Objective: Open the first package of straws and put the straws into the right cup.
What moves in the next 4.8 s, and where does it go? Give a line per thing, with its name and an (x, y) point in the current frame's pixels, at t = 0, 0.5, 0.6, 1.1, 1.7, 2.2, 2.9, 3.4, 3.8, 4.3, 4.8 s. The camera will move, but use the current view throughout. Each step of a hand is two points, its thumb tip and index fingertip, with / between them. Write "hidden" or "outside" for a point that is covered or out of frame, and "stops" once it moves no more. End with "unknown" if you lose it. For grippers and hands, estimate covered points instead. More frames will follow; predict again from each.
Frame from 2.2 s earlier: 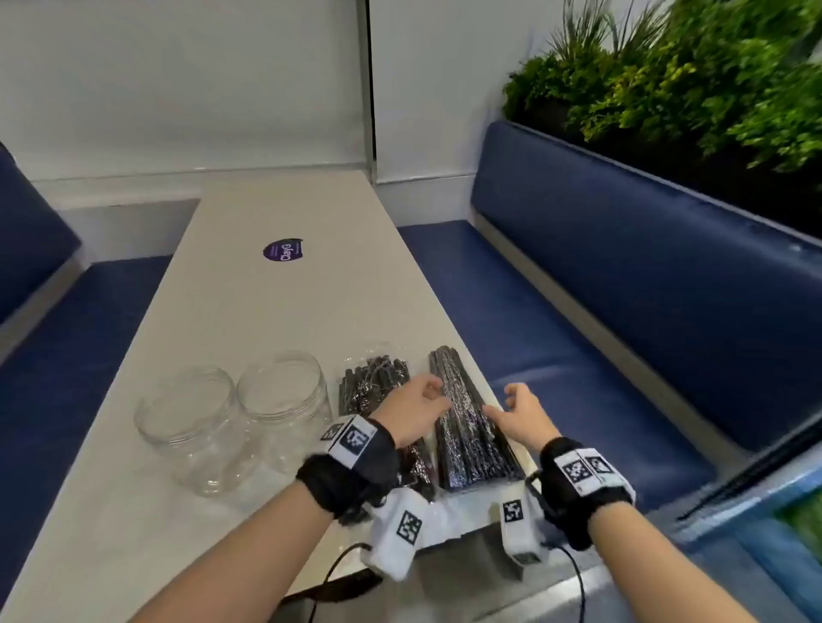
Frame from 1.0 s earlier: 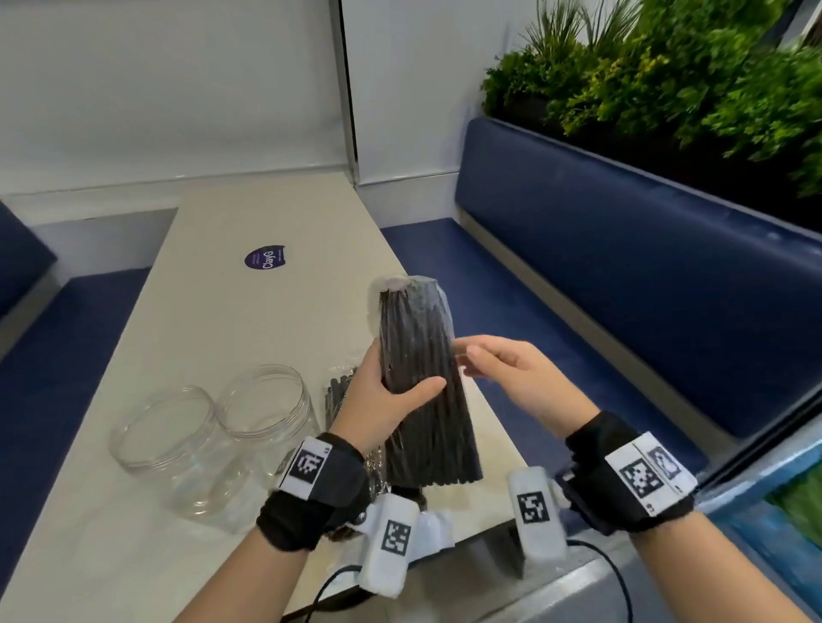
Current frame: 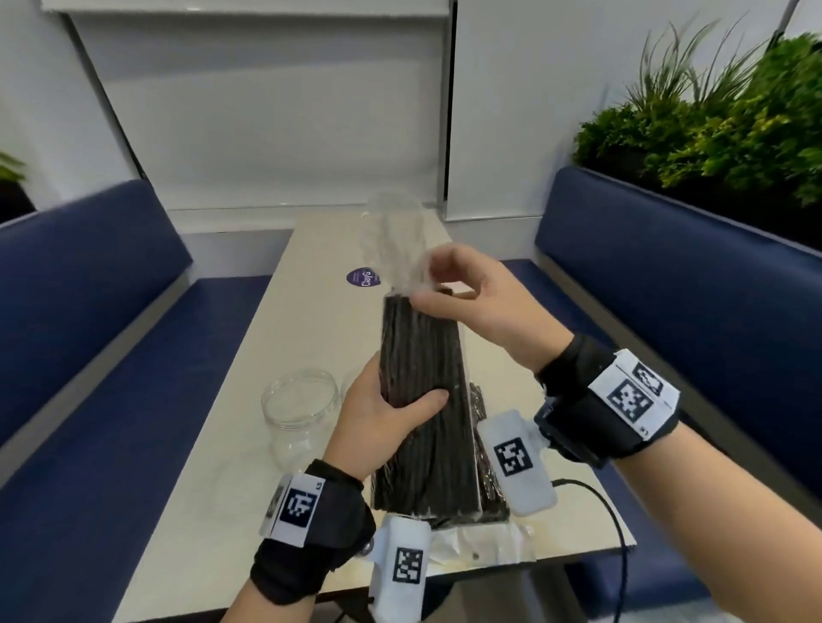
bunch of thin black straws: (425, 402) (415, 390) (418, 391) (408, 380) (363, 401) (331, 458) (331, 458) (331, 454) (333, 447) (330, 459) (313, 437)
plain clear plastic straw bag: (420, 366) (412, 342) (416, 340) (412, 298) (360, 322) (319, 405) (329, 438) (328, 463) (330, 463) (332, 495) (316, 500)
left hand: (446, 388)/(430, 356) (434, 376)/(415, 342) (439, 380)/(419, 346) (431, 380)/(410, 343) (385, 419)/(359, 374) (359, 495)/(340, 461) (358, 478)/(337, 445) (361, 510)/(340, 464) (364, 464)/(339, 438) (372, 485)/(350, 461) (348, 489)/(348, 457)
right hand: (407, 299)/(415, 278) (399, 265)/(407, 269) (397, 254)/(409, 264) (435, 195)/(420, 222) (344, 380)/(348, 315) (311, 493)/(308, 438) (356, 521)/(347, 442) (319, 499)/(316, 453) (326, 499)/(319, 456) (315, 504)/(313, 448) (292, 464)/(294, 423)

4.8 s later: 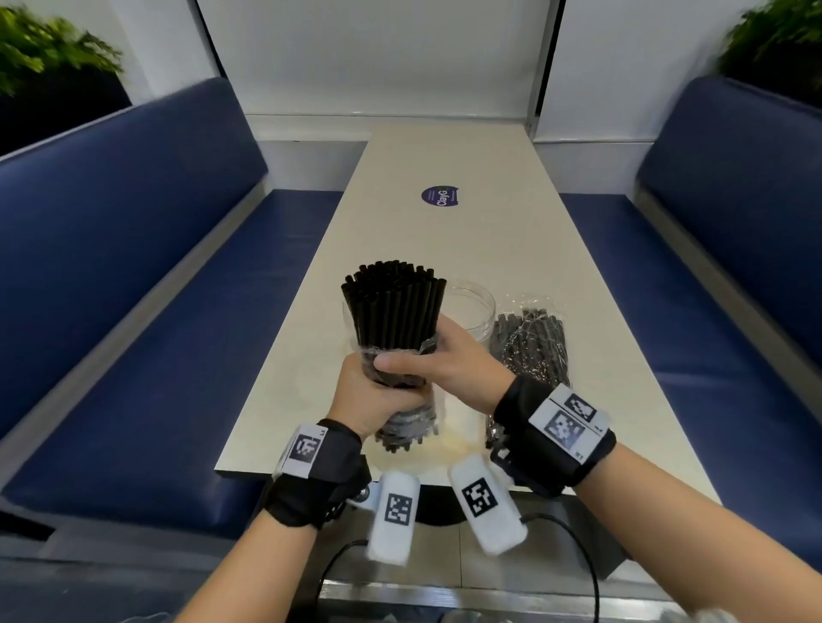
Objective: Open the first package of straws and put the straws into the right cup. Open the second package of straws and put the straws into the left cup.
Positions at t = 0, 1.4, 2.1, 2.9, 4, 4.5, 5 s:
bunch of thin black straws: (397, 340) (442, 276) (475, 295) (449, 274) stops
bunch of thick black straws: (529, 357) (529, 357) (529, 357) (529, 357) (560, 355) (553, 273) (458, 317)
plain clear plastic straw bag: (402, 398) (350, 202) (403, 126) (584, 231) (540, 331) stops
clear plastic straw bag with colored label: (529, 360) (529, 360) (529, 360) (529, 360) (555, 360) (549, 258) (458, 308)
left hand: (426, 395)/(432, 365) (421, 264)/(415, 264) (450, 219)/(455, 214) (600, 238)/(621, 222) (564, 381)/(517, 342) (549, 340)/(501, 282) (461, 394)/(417, 344)
right hand: (378, 362)/(381, 323) (437, 342)/(486, 278) (437, 339)/(484, 279) (613, 237)/(584, 211) (591, 388)/(580, 374) (546, 346)/(542, 368) (481, 323)/(517, 235)

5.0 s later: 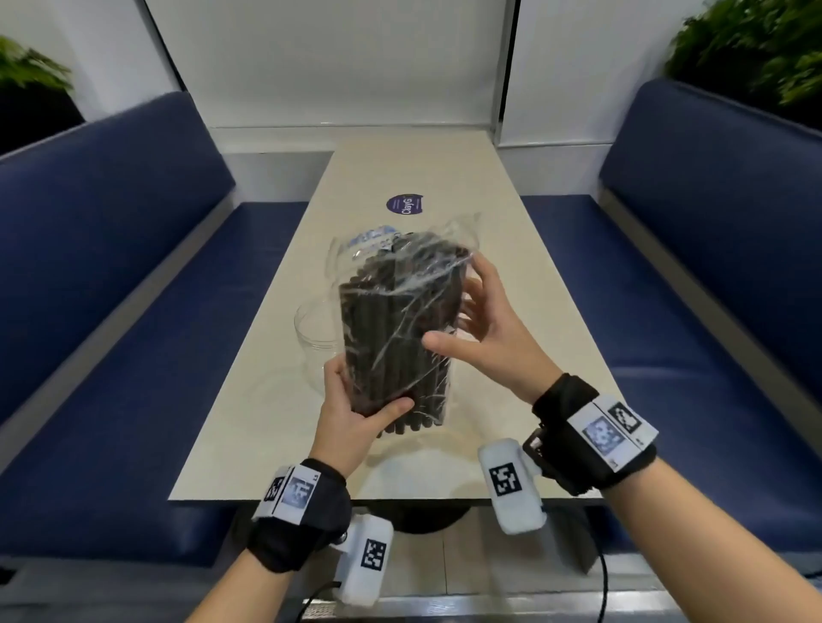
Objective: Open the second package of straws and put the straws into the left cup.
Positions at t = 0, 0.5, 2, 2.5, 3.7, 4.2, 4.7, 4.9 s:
bunch of thick black straws: (399, 331) (366, 377) (348, 388) (371, 381) (359, 386) (355, 384) (295, 385) (258, 390)
clear plastic straw bag with colored label: (402, 321) (366, 377) (357, 418) (372, 415) (363, 419) (358, 428) (307, 438) (272, 423)
left hand: (414, 406)/(366, 358) (387, 419)/(351, 369) (294, 345)/(305, 308) (360, 386)/(341, 332) (359, 408)/(335, 357) (391, 446)/(346, 360) (329, 421)/(280, 360) (289, 406)/(244, 356)
right hand: (420, 337)/(453, 247) (378, 378)/(395, 297) (307, 388)/(321, 329) (395, 296)/(385, 303) (401, 317)/(375, 337) (344, 404)/(361, 342) (265, 398)/(303, 328) (260, 333)/(294, 301)

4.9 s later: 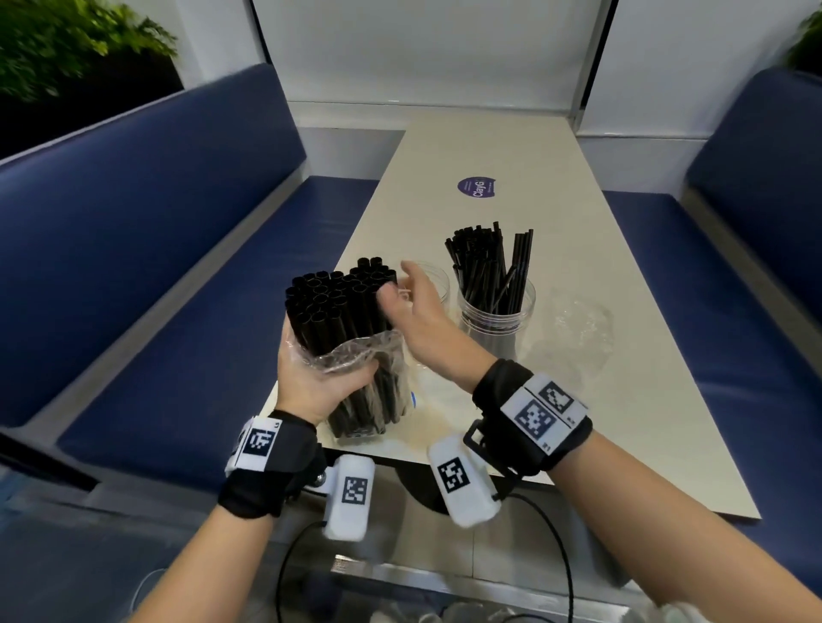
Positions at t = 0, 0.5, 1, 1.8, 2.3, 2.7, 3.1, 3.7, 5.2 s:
bunch of thick black straws: (349, 344) (294, 320) (340, 272) (361, 231) (369, 225) (371, 221) (375, 224) (379, 224) (403, 277)
clear plastic straw bag with colored label: (360, 376) (297, 352) (332, 276) (344, 207) (355, 196) (359, 195) (362, 201) (371, 205) (310, 76)
clear plastic cup: (434, 289) (401, 323) (403, 332) (411, 342) (409, 345) (409, 347) (408, 350) (407, 351) (409, 341)
left hand: (378, 362)/(335, 312) (324, 338)/(281, 272) (344, 310)/(380, 243) (378, 279)/(413, 265) (405, 265)/(429, 252) (419, 264)/(428, 255) (428, 268)/(429, 256) (397, 300)/(465, 213) (322, 49)/(269, 27)
right hand: (368, 287)/(390, 263) (394, 322)/(412, 324) (380, 339)/(442, 270) (385, 340)/(445, 275) (381, 342)/(434, 287) (380, 342)/(428, 296) (376, 344)/(430, 292) (380, 339)/(437, 283) (379, 291)/(474, 196)

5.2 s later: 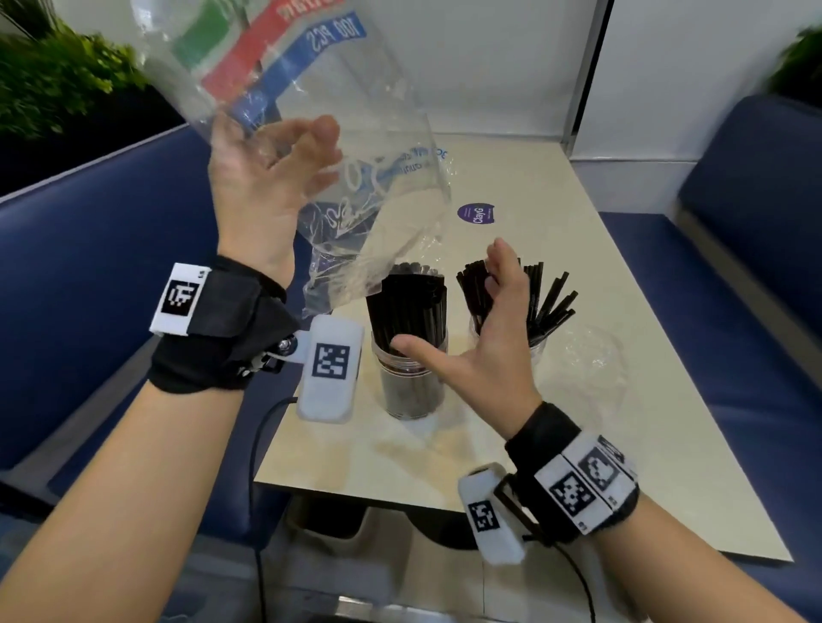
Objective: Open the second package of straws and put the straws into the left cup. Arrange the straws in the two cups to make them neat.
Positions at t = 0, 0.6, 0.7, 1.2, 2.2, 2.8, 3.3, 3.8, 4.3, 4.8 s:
bunch of thin black straws: (533, 315) (533, 315) (533, 315) (533, 315) (532, 320) (513, 315) (517, 324) (524, 322) (521, 331) (529, 328)
clear plastic straw bag with colored label: (321, 128) (781, 176) (801, 213) (613, 333) stops
left hand: (338, 110)/(281, 84) (519, 312)/(517, 302) (497, 348)/(477, 321) (443, 359)/(373, 303) (543, 367)/(477, 318) (541, 375)/(488, 320) (531, 373)/(487, 318) (528, 375)/(487, 319) (531, 372)/(489, 318) (529, 374)/(470, 301)
right hand: (393, 340)/(486, 240) (777, 267)/outside (798, 301)/outside (580, 391)/(602, 371) (516, 333)/(564, 277) (471, 351)/(503, 277) (475, 308)/(499, 276) (478, 311)/(490, 257) (480, 296)/(480, 292) (514, 275)/(512, 281)

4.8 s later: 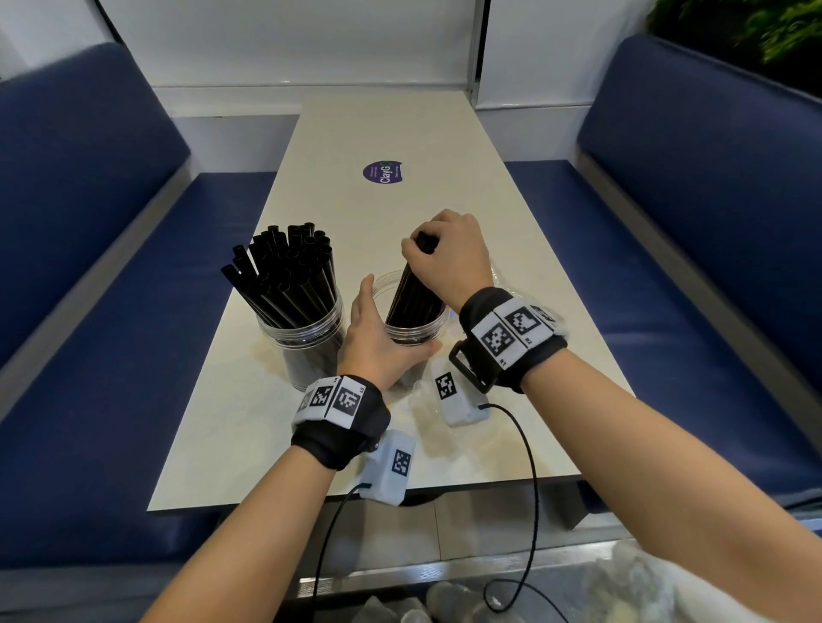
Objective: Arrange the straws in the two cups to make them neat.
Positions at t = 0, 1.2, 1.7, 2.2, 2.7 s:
right hand: (408, 237)/(408, 244) (413, 226)/(416, 245) (415, 236)/(420, 245) (416, 233)/(415, 237) (422, 228)/(423, 206)

